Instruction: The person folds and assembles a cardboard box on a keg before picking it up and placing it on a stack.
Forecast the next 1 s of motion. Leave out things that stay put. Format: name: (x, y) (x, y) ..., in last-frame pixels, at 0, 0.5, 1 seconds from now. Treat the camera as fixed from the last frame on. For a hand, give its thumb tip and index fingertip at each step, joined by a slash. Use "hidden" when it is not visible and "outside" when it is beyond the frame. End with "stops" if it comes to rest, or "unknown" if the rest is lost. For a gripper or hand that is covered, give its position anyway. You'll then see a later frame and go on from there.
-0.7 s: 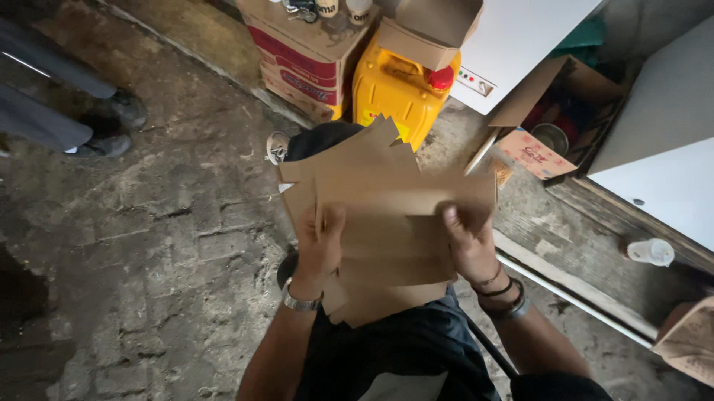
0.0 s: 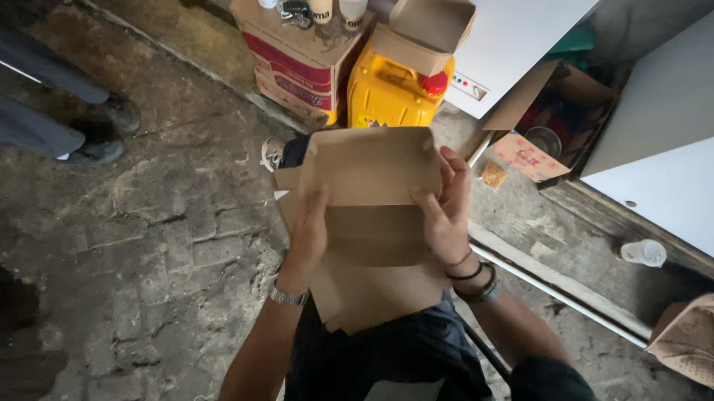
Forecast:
brown cardboard food box: (371, 197) (326, 198) (280, 203)
stack of folded cardboard boxes: (425, 31) (431, 28) (440, 16)
left hand: (321, 186)/(321, 187) (262, 195)/(258, 189) (219, 207)/(224, 193)
right hand: (417, 191)/(443, 155) (470, 55)/(457, 44) (467, 46)/(470, 57)

